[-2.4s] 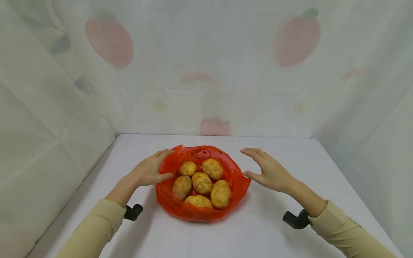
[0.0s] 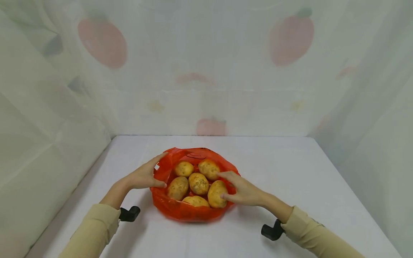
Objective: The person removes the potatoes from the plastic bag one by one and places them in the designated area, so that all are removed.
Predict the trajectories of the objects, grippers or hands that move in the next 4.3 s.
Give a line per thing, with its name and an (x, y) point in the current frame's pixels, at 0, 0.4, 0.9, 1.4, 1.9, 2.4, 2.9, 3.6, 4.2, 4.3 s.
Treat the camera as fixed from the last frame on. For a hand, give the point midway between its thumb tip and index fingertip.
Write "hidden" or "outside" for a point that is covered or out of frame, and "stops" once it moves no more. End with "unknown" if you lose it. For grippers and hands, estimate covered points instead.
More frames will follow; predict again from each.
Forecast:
large smooth yellow potato: (217, 194) (217, 194) (218, 193) (219, 192) (220, 192) (221, 190) (222, 186) (224, 177) (231, 165) (232, 164)
right hand: (213, 186) (214, 188) (214, 191) (213, 191) (214, 192) (216, 189) (217, 186) (220, 176) (228, 165) (229, 163)

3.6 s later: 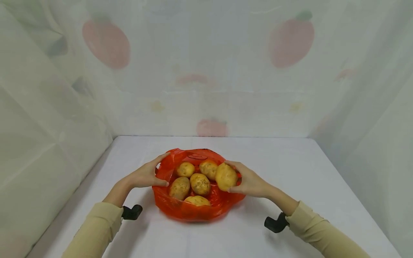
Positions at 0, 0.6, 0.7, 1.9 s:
large smooth yellow potato: (226, 177) (233, 165) (233, 164) (239, 153)
right hand: (221, 177) (229, 165) (230, 164) (235, 152)

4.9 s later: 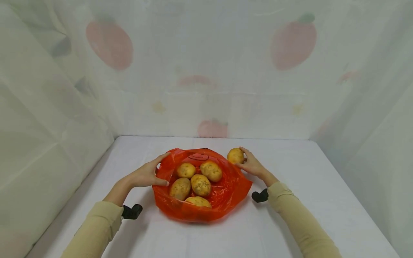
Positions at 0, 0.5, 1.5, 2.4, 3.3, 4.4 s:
right hand: (233, 156) (233, 156) (237, 154) (237, 150) (222, 155) (210, 162)

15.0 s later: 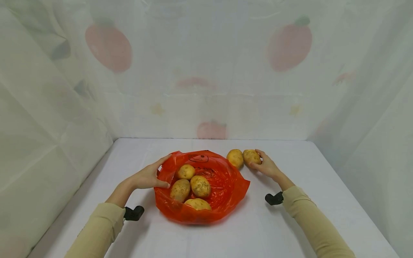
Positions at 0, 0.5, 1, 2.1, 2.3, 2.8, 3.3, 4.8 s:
right hand: (249, 157) (249, 157) (249, 156) (253, 152) (251, 152) (243, 151) (232, 153) (197, 173)

